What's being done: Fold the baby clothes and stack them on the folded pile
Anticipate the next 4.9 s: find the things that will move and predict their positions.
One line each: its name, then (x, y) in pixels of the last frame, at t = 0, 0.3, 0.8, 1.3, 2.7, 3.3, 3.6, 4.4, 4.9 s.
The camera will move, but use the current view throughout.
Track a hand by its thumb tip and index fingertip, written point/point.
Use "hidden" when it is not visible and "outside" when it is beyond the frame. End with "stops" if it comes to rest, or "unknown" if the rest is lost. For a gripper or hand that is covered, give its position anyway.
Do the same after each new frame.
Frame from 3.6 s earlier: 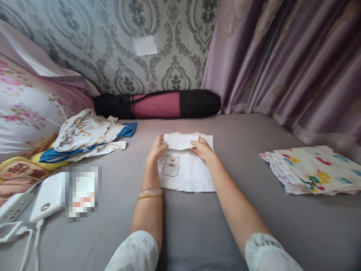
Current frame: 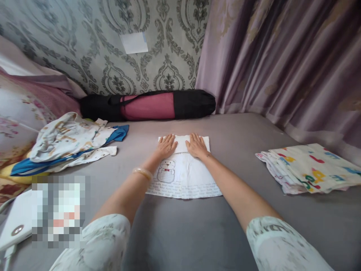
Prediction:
white baby shirt with bear print: (183, 166) (183, 168) (184, 166) (183, 166) (184, 169) (184, 161) (184, 154) (184, 147) (184, 146)
left hand: (177, 142)/(175, 137) (177, 142)/(175, 136) (181, 145)/(179, 137) (182, 150)/(180, 142) (145, 192)/(155, 179) (154, 165)/(158, 162) (159, 151)/(161, 149) (162, 141)/(164, 140) (159, 139)/(159, 143)
right hand: (187, 141)/(191, 135) (186, 142)/(189, 136) (186, 146)/(186, 138) (185, 150)/(184, 142) (226, 191)/(214, 182) (215, 166)/(210, 163) (210, 151)/(207, 148) (207, 142)/(203, 140) (210, 140)/(211, 138)

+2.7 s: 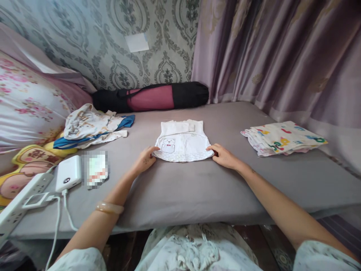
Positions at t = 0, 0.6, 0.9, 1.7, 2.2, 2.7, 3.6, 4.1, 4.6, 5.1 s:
white baby shirt with bear print: (182, 142) (182, 136) (182, 131) stops
left hand: (153, 158)/(160, 150) (159, 139)/(162, 138) (162, 129)/(164, 129) (164, 125)/(166, 125) (161, 124)/(162, 127) (161, 124)/(160, 127) (182, 128)/(181, 124) (182, 127)/(178, 124) (174, 126)/(167, 124) (167, 127)/(161, 124)
right hand: (215, 156)/(205, 151) (206, 138)/(202, 137) (202, 128)/(200, 127) (201, 124)/(198, 123) (204, 123)/(205, 122) (204, 122)/(205, 124) (183, 129)/(181, 124) (186, 127)/(186, 122) (190, 125)/(193, 122) (195, 125)/(200, 121)

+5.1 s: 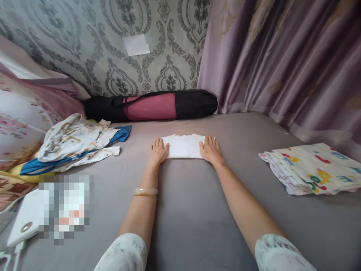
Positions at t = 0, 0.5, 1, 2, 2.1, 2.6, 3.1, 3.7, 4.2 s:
left hand: (168, 144)/(161, 139) (172, 141)/(166, 135) (173, 144)/(169, 140) (182, 143)/(179, 138) (185, 145)/(183, 139) (186, 147)/(184, 141) (172, 142)/(172, 137) (165, 139)/(165, 134) (158, 138)/(159, 135)
right hand: (202, 143)/(207, 137) (198, 141)/(202, 135) (197, 143)/(201, 137) (191, 143)/(191, 136) (190, 145)/(190, 138) unknown

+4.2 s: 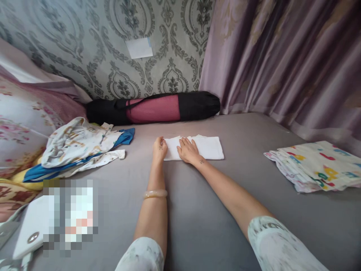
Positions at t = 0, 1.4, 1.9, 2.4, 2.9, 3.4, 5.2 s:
left hand: (163, 140)/(163, 137) (157, 142)/(159, 137) (178, 148)/(182, 142) (179, 146)/(184, 141) (188, 147)/(190, 143) (184, 145)/(182, 141) (173, 143)/(175, 139)
right hand: (178, 146)/(180, 140) (162, 149)/(162, 142) (183, 149)/(182, 141) (189, 144)/(188, 137) (191, 146)/(191, 139) (198, 144)/(199, 138) (209, 142)/(207, 140)

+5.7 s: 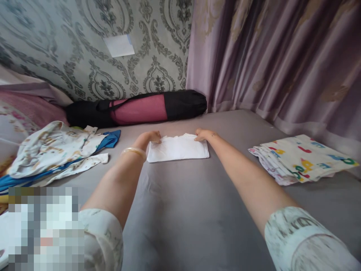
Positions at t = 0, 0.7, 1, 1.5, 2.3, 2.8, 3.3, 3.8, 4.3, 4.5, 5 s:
white baby shirt with bear print: (178, 148) (178, 137) (181, 159) (179, 165) (181, 162) stops
left hand: (159, 143)/(161, 141) (151, 137)/(153, 134) (151, 162)/(158, 158) (148, 181)/(160, 174) (179, 160)/(174, 152) (170, 158)/(164, 152) (165, 159)/(158, 152) (166, 159)/(162, 153) (170, 157)/(166, 151) (174, 161)/(169, 153) (175, 160)/(171, 152)
right hand: (195, 141)/(194, 138) (202, 133)/(198, 130) (210, 158)/(203, 158) (216, 172)/(202, 170) (184, 160)/(182, 151) (189, 156)/(192, 149) (195, 155)/(198, 147) (196, 155)/(198, 148) (193, 153)/(194, 145) (190, 157)/(192, 149) (189, 156)/(191, 148)

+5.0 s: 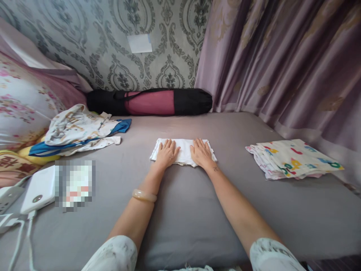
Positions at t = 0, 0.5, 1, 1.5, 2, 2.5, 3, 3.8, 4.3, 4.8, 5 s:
left hand: (179, 148)/(176, 141) (183, 151)/(182, 143) (166, 139)/(168, 135) (156, 139)/(160, 136) (152, 142)/(155, 137) (151, 141)/(153, 137) (149, 141)/(152, 137) (155, 141)/(159, 138) (159, 142)/(163, 139) (161, 143)/(166, 141) (162, 143)/(167, 141)
right hand: (191, 146)/(194, 140) (188, 149)/(189, 142) (180, 143)/(182, 137) (177, 146)/(180, 139) (169, 147)/(173, 140) (161, 146)/(165, 139) (156, 147)/(159, 140) (174, 146)/(177, 140) (178, 145)/(180, 139) (181, 147)/(183, 141) (187, 145)/(189, 138)

